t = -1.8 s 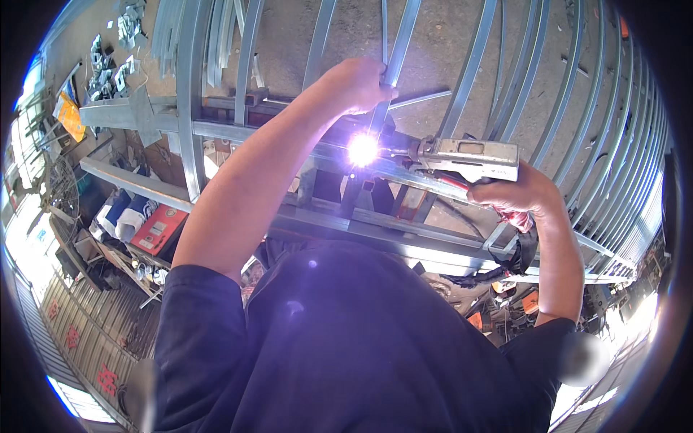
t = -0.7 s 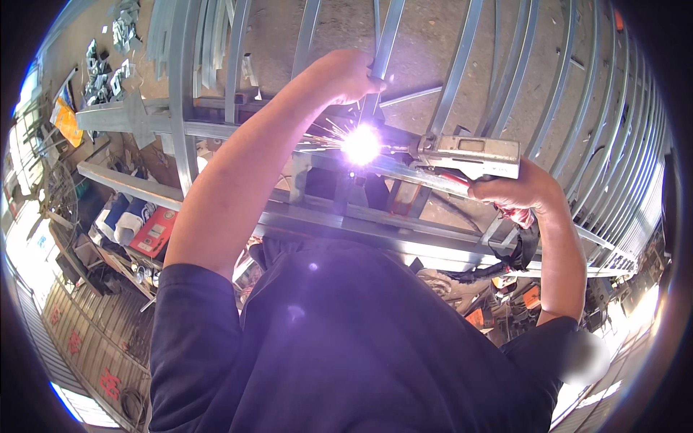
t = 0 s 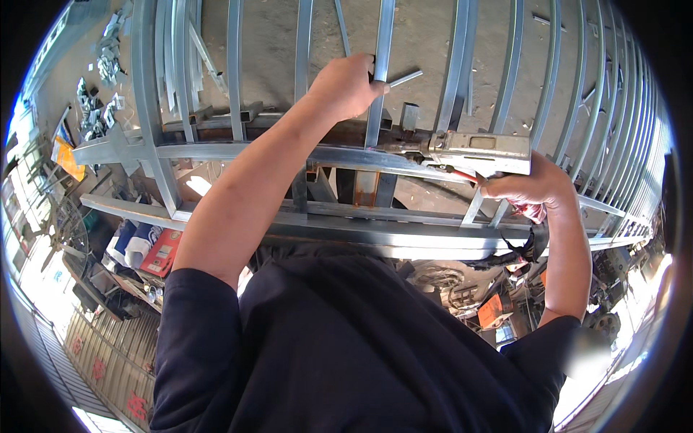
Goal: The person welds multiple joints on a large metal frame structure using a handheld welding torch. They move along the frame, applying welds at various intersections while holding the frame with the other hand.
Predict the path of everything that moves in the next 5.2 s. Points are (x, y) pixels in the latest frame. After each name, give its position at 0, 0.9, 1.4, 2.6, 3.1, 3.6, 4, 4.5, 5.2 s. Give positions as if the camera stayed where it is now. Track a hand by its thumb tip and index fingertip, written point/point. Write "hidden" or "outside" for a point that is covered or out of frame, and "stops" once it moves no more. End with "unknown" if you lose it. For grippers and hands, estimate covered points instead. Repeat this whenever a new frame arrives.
silver handheld welding torch: (479, 153) (457, 150) (469, 146) (523, 164) (515, 157) (511, 156) (513, 156) (514, 157) (534, 190)
left hand: (383, 87)/(366, 77) (378, 97)/(362, 84) (379, 98)/(362, 89) (420, 69)/(391, 71) (443, 87)/(423, 84) (443, 91)/(424, 83) (443, 91)/(426, 82) (442, 90)/(422, 82) (333, 72)/(316, 69)
right hand: (488, 193)/(477, 169) (470, 191)/(457, 160) (478, 186)/(465, 154) (528, 202)/(520, 181) (525, 193)/(514, 167) (522, 192)/(511, 162) (524, 192)/(513, 164) (526, 193)/(515, 164) (532, 228)/(523, 192)

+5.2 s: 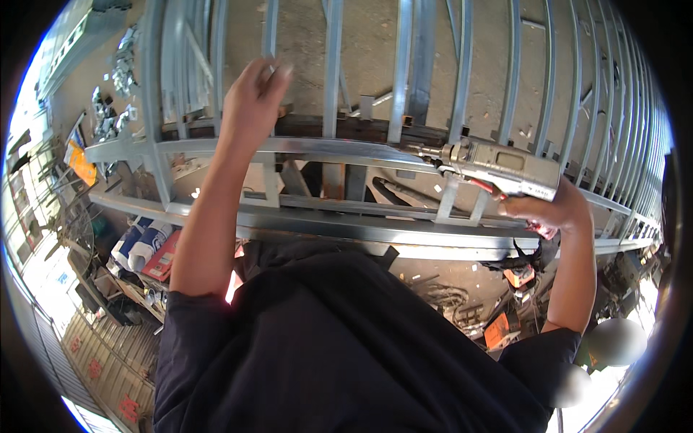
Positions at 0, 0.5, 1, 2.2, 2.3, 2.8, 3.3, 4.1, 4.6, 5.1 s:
silver handheld welding torch: (505, 169) (364, 213) (276, 211) (276, 203) (278, 202) (283, 204) (316, 216) (323, 210) (322, 212) (334, 238)
left hand: (290, 71)/(281, 72) (277, 185)/(236, 167) (288, 183)/(244, 159) (286, 182)/(243, 156) (286, 183)/(243, 157) (280, 185)/(239, 163) (279, 186)/(242, 160) (281, 184)/(242, 159) (280, 185)/(241, 161) (233, 199)/(205, 190)
right hand: (507, 211)/(495, 174) (375, 248)/(354, 188) (294, 234)/(260, 190) (295, 214)/(262, 181) (297, 214)/(263, 181) (302, 224)/(266, 183) (333, 232)/(306, 194) (342, 228)/(311, 188) (340, 226)/(314, 192) (344, 252)/(323, 210)

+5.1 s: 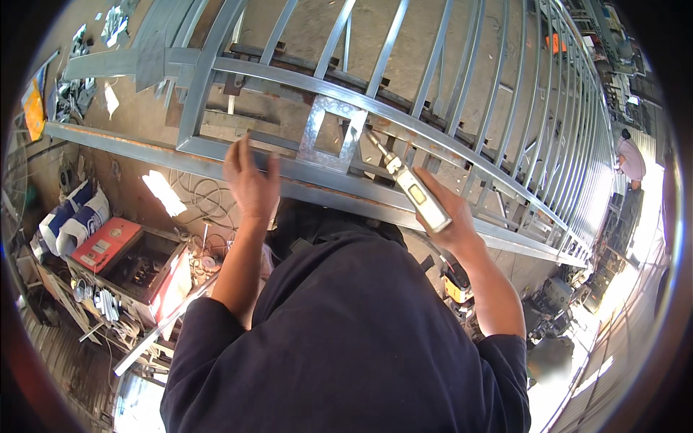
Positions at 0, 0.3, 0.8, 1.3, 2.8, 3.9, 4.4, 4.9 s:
silver handheld welding torch: (418, 195) (405, 173) (376, 149) (375, 149) (415, 164) (417, 166) (420, 166) (499, 199)
left hand: (273, 156)/(242, 136) (204, 173)/(208, 177) (207, 165)/(211, 172) (208, 163)/(216, 173) (208, 161)/(215, 174) (205, 163)/(213, 176) (207, 159)/(212, 174) (203, 150)/(212, 160)
right hand: (420, 210)/(418, 167) (414, 203)/(395, 164) (383, 178)/(373, 167) (383, 179)/(369, 165) (426, 189)/(414, 172) (427, 192)/(411, 172) (431, 194)/(419, 178) (481, 220)/(483, 208)

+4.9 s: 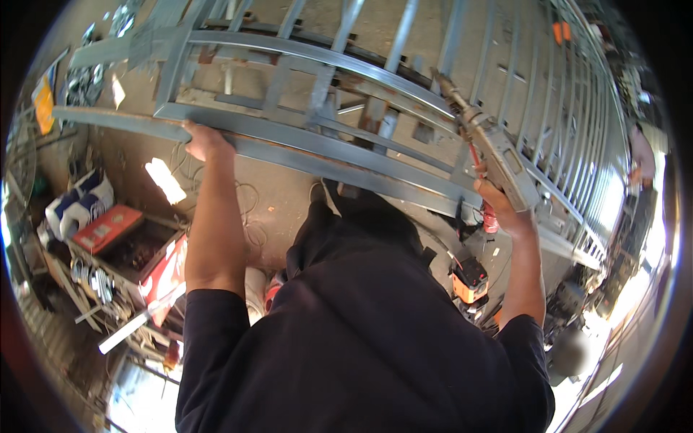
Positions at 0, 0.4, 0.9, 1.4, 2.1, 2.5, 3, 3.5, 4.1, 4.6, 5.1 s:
silver handheld welding torch: (498, 160) (549, 260) (559, 252) (538, 205) (489, 184) (487, 183) (487, 182) (490, 183) (506, 200) stops
left hand: (183, 119)/(195, 133) (275, 127)/(248, 119) (449, 158)/(431, 131) (457, 175)/(433, 135) (464, 177)/(441, 136) stops
right hand: (477, 186)/(480, 172) (525, 264)/(533, 257) (548, 259)/(562, 237) (537, 216)/(544, 186) (488, 200)/(497, 166) (486, 199)/(495, 166) (485, 198)/(494, 164) (488, 199)/(498, 165) (504, 213)/(513, 182) (502, 207)/(512, 179) (503, 208)/(514, 178)

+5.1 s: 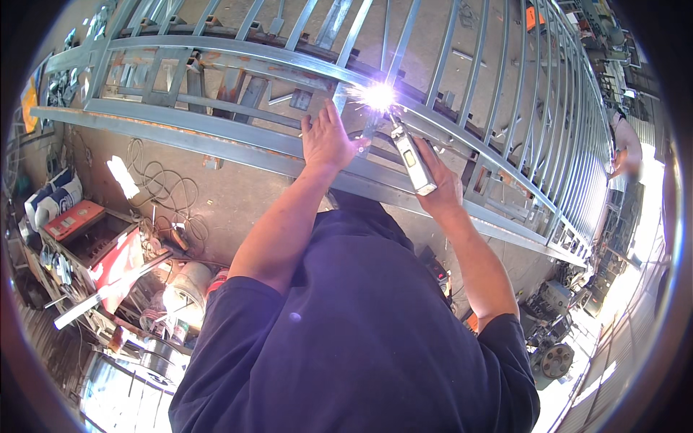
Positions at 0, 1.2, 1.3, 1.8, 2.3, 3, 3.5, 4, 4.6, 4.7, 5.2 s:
silver handheld welding torch: (412, 160) (469, 177) (449, 150) (395, 133) (395, 135) (397, 137) (407, 137) (432, 153) stops
left hand: (364, 142)/(325, 98) (275, 133)/(234, 121) (221, 152)/(196, 170) (219, 142)/(208, 171) stops
right hand: (414, 178)/(418, 135) (472, 205)/(462, 158) (455, 182)/(439, 143) (407, 160)/(397, 154) (405, 160)/(386, 146) (409, 164)/(392, 149) (420, 165)/(409, 158) (446, 179)/(432, 167) stops

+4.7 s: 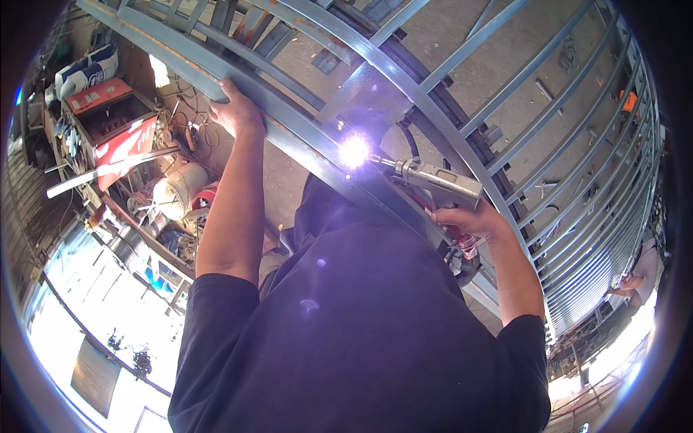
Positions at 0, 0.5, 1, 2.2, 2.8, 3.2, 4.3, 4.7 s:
silver handheld welding torch: (441, 184) (442, 187) (445, 192) (531, 126) (473, 69) (471, 70) (472, 80) (504, 105)
left hand: (224, 78)/(214, 99) (224, 77)/(215, 99) (224, 76)/(213, 98) (410, 9)/outside (410, 17)/(397, 9) (411, 18)/(397, 9) (411, 18)/(397, 14) (411, 10)/outside
right hand: (434, 218)/(430, 197) (436, 219)/(433, 200) (438, 227)/(436, 205) (533, 163)/(526, 137) (472, 93)/(457, 76) (470, 95)/(456, 77) (472, 105)/(459, 86) (502, 131)/(491, 115)

